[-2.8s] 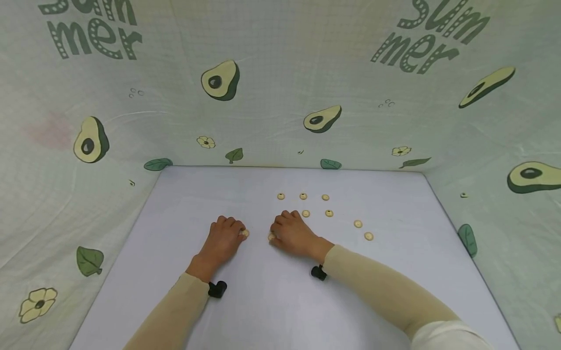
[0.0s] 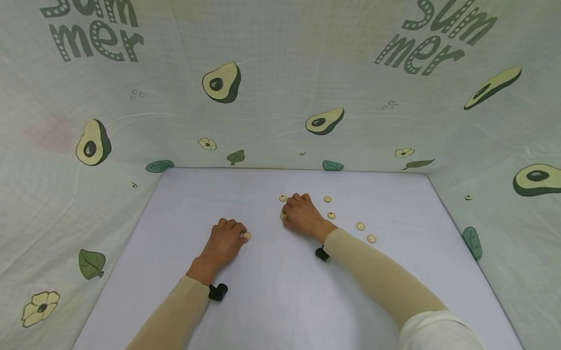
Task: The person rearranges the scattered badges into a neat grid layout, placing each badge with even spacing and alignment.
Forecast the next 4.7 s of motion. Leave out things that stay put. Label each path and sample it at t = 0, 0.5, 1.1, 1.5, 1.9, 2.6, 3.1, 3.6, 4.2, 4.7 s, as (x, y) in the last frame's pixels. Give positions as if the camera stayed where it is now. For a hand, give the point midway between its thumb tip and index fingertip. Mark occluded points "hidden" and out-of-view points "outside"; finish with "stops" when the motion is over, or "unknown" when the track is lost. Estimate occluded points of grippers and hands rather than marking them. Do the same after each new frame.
right hand: (286, 218) (286, 217) (285, 217) (288, 215) (305, 214) (365, 219) (370, 225) (367, 228) stops

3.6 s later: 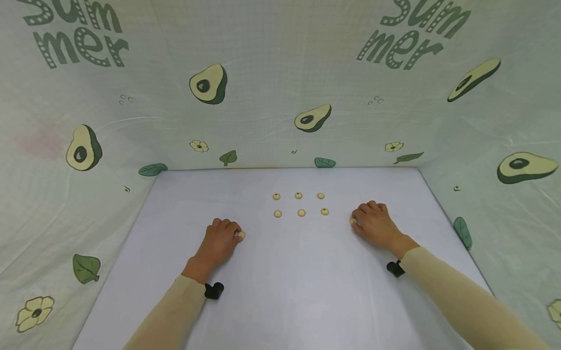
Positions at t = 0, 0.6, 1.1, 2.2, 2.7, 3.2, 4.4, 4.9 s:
small round cream badge: (353, 221) (352, 221) (353, 222) (331, 228) stops
right hand: (358, 222) (358, 223) (358, 224) (339, 230) (335, 229) (334, 230) (343, 226) (378, 219)

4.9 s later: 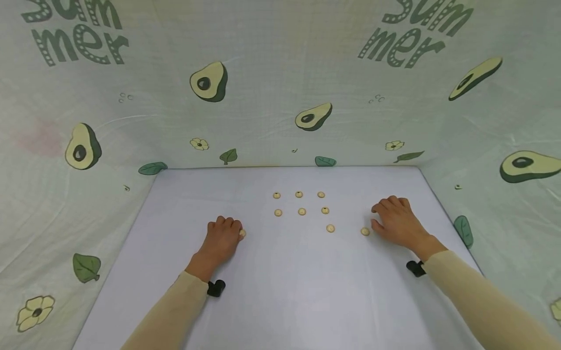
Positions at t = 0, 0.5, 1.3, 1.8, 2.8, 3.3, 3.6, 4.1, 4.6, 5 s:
small round cream badge: (365, 231) (365, 231) (365, 229) (352, 226) (309, 227) stops
right hand: (378, 218) (372, 232) (370, 233) (358, 228) (314, 228) (310, 231) stops

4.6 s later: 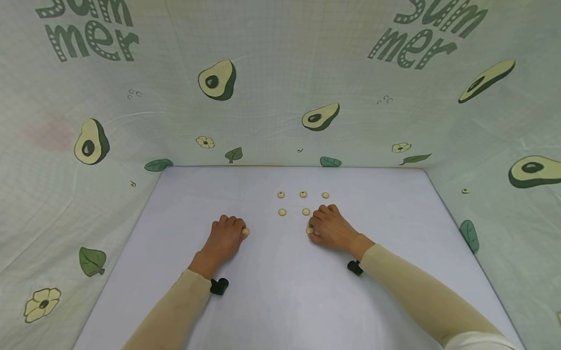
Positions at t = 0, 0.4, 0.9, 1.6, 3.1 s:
small round cream badge: (246, 231) (246, 231) (247, 231) (267, 227) (282, 229)
left hand: (243, 236) (243, 236) (243, 236) (265, 229) (281, 232)

